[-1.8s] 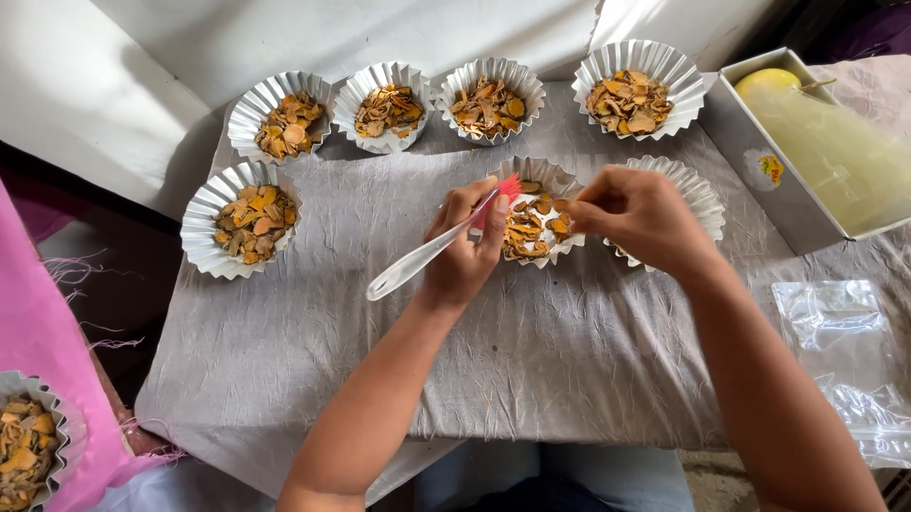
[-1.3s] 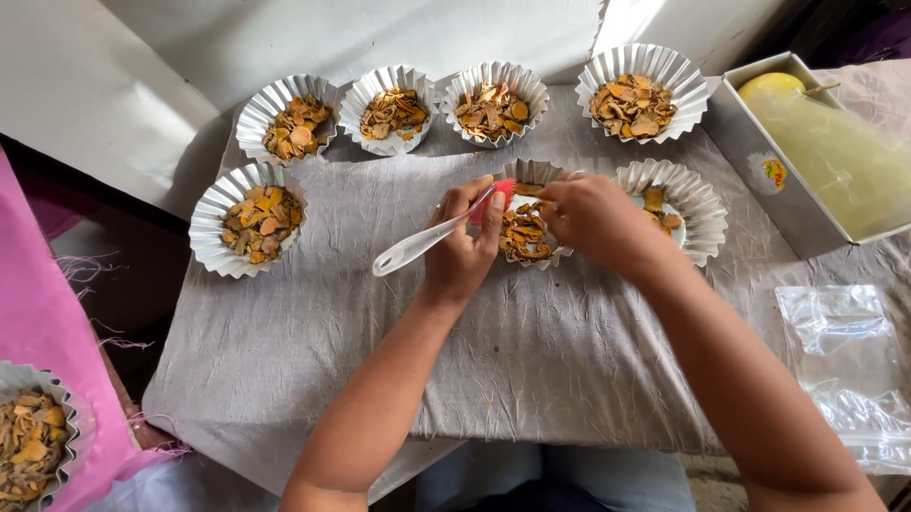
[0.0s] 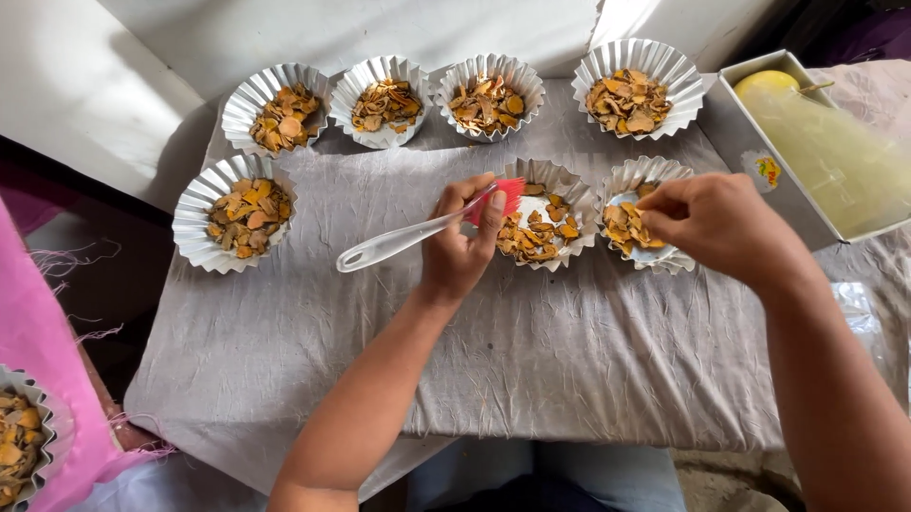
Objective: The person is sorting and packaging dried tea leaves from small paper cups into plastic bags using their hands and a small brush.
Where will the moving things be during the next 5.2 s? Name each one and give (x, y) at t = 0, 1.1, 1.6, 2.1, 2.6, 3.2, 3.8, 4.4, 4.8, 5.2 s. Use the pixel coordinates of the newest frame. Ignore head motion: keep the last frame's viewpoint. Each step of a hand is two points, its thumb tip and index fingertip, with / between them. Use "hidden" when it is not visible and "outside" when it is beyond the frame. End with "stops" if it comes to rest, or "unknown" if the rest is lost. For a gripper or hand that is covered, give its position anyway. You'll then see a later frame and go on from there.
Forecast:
red silicone brush with clear handle: (436, 226) (460, 236) (449, 236) (434, 221) (434, 228) (445, 227) (434, 223) (438, 215) (439, 216) (449, 211)
left hand: (498, 202)/(490, 182) (525, 212)/(515, 188) (513, 212)/(503, 192) (497, 193)/(484, 174) (501, 198)/(488, 178) (505, 204)/(495, 184) (498, 195)/(485, 174) (498, 192)/(487, 174) (499, 194)/(488, 175) (520, 205)/(509, 187)
right hand: (644, 220)/(638, 219) (545, 211)/(541, 204) (642, 225)/(631, 216) (524, 263)/(512, 233) (542, 224)/(534, 219) (638, 217)/(640, 198) (543, 255)/(536, 248) (542, 229)/(549, 216) (525, 239)/(521, 233) (552, 196)/(554, 185)

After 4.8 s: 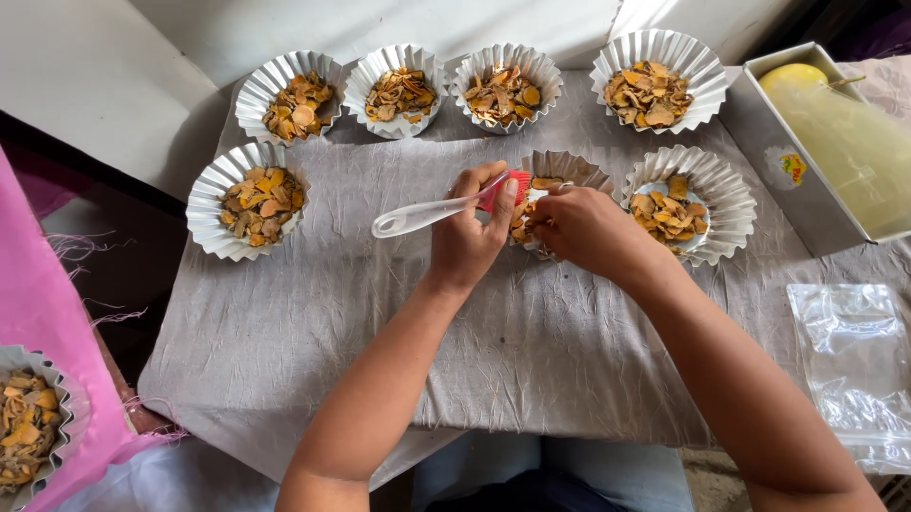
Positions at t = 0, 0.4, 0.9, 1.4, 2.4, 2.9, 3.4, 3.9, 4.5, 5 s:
left hand: (515, 185)/(503, 165) (537, 197)/(525, 179) (538, 195)/(525, 174) (529, 195)/(517, 173) (515, 186)/(501, 167) (520, 192)/(506, 170) (528, 193)/(513, 173) (517, 188)/(501, 166) stops
right hand: (538, 232)/(534, 226) (569, 189)/(570, 178) (556, 209)/(560, 195) (569, 196)/(575, 183) (540, 226)/(540, 231) (561, 189)/(556, 181) (654, 171)/(651, 161) (641, 182)/(639, 168) (548, 207)/(548, 207) (628, 175)/(626, 163)

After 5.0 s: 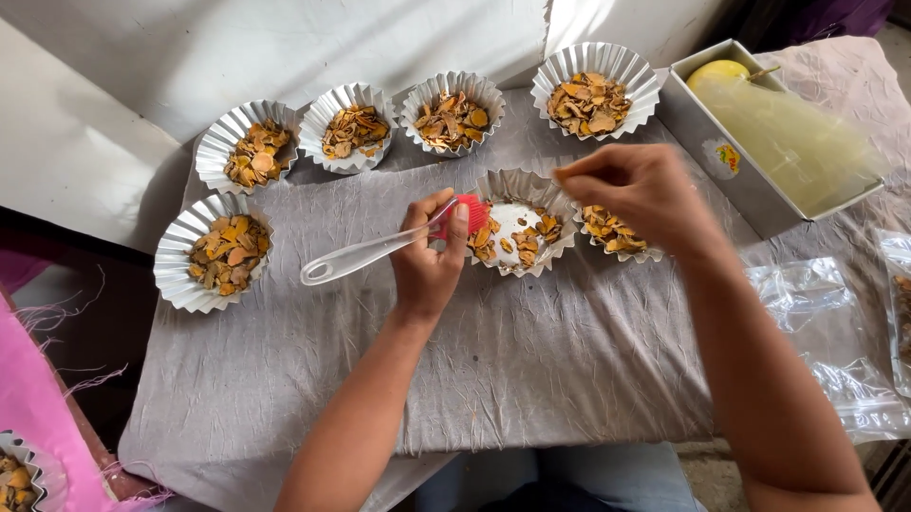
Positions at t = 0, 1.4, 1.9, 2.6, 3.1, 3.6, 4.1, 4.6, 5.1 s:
red silicone brush with clear handle: (399, 242) (405, 247) (403, 243) (390, 250) (428, 252) (460, 236) (438, 235) (380, 223) (377, 236)
dried orange-brown slice: hidden hidden hidden (492, 219) (519, 196) hidden hidden hidden hidden
left hand: (465, 210)/(450, 192) (467, 213)/(453, 195) (459, 208)/(445, 190) (457, 211)/(443, 191) (492, 230)/(481, 208) (524, 242)/(515, 215) (501, 228)/(490, 205) (438, 200)/(429, 194) (441, 202)/(432, 190)
right hand: (567, 188)/(566, 176) (541, 234)/(536, 220) (555, 220)/(554, 213) (504, 232)/(503, 231) (526, 216)/(525, 206) (603, 212)/(610, 185) (555, 249)/(542, 222) (480, 260)/(481, 215) (499, 222)/(499, 218)

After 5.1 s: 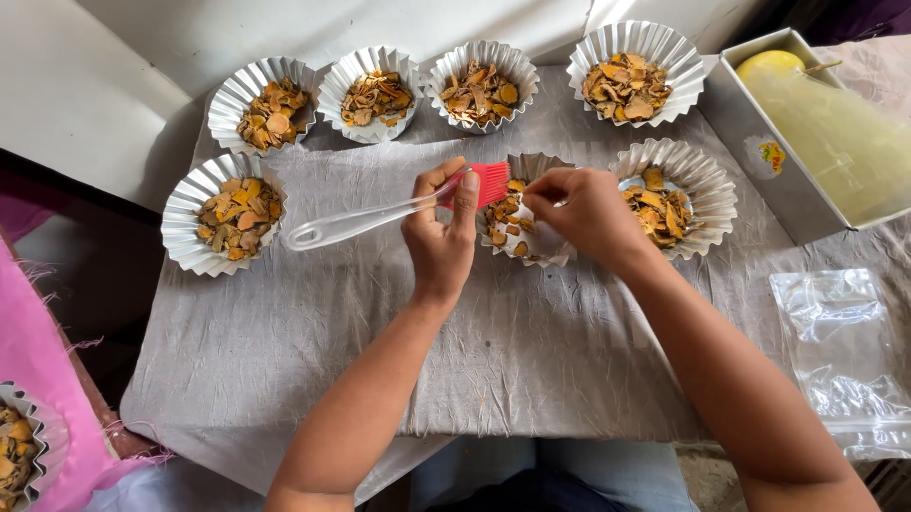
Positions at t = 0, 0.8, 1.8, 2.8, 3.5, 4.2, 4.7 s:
red silicone brush with clear handle: (401, 209) (426, 206) (409, 194) (446, 213) (422, 218) (394, 201) (394, 209)
left hand: (472, 178)/(462, 166) (494, 190)/(488, 175) (463, 169)/(455, 157) (508, 206)/(508, 190) (484, 189)/(483, 170) (438, 175)/(439, 157) (450, 178)/(450, 160)
right hand: (526, 205)/(526, 201) (647, 184)/(654, 180) (500, 224)/(502, 208) (639, 176)/(636, 167) (565, 218)/(565, 187) (485, 225)/(496, 198) (523, 195)/(520, 183)

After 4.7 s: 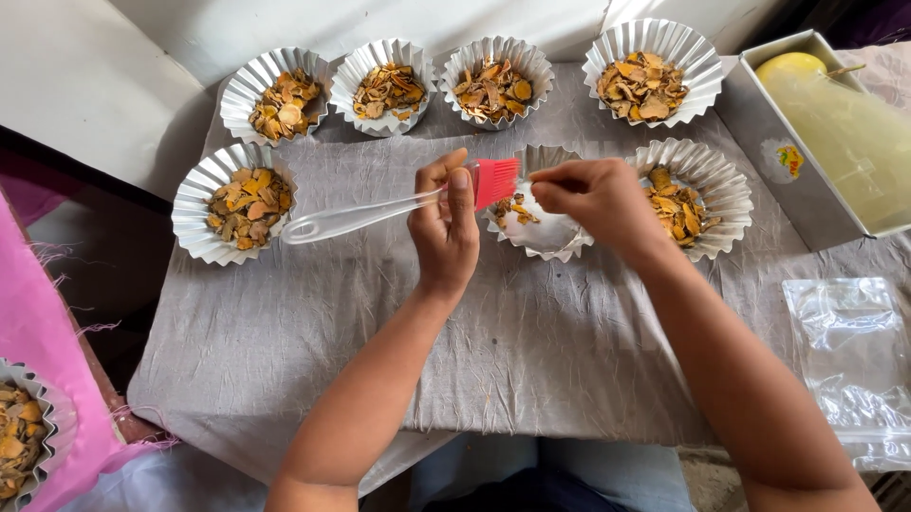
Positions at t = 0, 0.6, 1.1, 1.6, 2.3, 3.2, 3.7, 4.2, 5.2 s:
red silicone brush with clear handle: (404, 205) (431, 216) (441, 208) (433, 189) (509, 154) (514, 160) (537, 166) (413, 193) (427, 193)
fluted silver paper cup: (542, 203) (542, 203) (542, 203) (562, 203) (573, 214) (560, 219) (564, 224) (547, 220) (547, 214)
left hand: (462, 175)/(463, 157) (501, 191)/(500, 173) (506, 188)/(504, 172) (506, 180)/(492, 161) (547, 182)/(533, 180) (532, 206)/(534, 203) (575, 214)/(567, 221) (474, 166)/(461, 137) (467, 162)/(456, 137)
right hand: (535, 195)/(531, 183) (582, 168)/(574, 157) (628, 192)/(628, 179) (561, 270)/(556, 261) (557, 273)/(557, 269) (561, 279)/(552, 272) (588, 279)/(598, 261) (593, 231)/(593, 206) (498, 209)/(501, 199)

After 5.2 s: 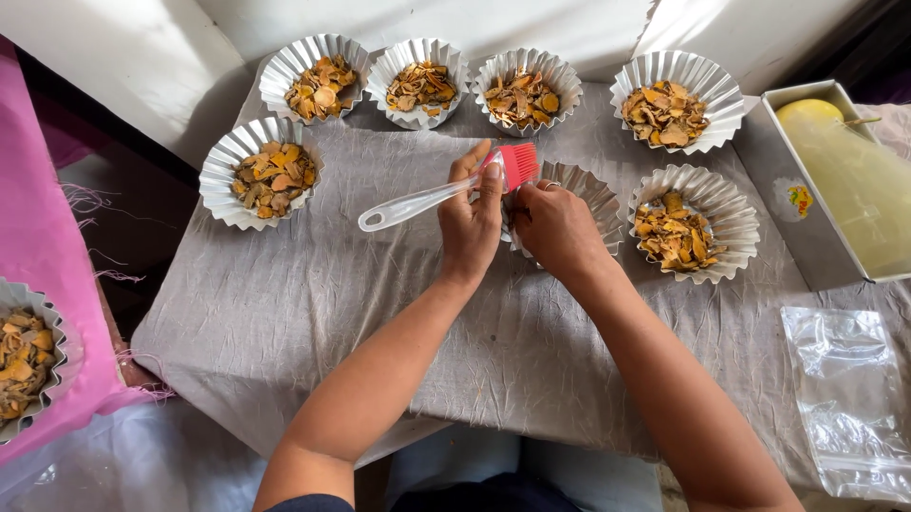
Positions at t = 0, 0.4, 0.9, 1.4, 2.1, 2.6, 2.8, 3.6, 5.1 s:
red silicone brush with clear handle: (450, 191) (436, 188) (461, 192) (501, 199) (452, 193) (452, 190) (454, 190) (450, 198) (764, 365)
fluted silver paper cup: (561, 213) (561, 213) (561, 213) (561, 213) (561, 213) (561, 213) (561, 213) (561, 213) (597, 322)
left hand: (492, 166)/(484, 141) (487, 168)/(490, 144) (512, 189)/(517, 171) (533, 220)/(532, 216) (499, 172)/(499, 153) (495, 170)/(490, 152) (498, 171)/(492, 152) (503, 184)/(510, 175) (622, 395)/(600, 317)
right hand: (514, 217)/(518, 208) (565, 192)/(569, 178) (683, 205)/(686, 197) (582, 292)/(574, 271) (528, 250)/(544, 212) (509, 243)/(518, 233) (501, 241)/(516, 235) (673, 212)/(675, 214) (758, 392)/(745, 365)

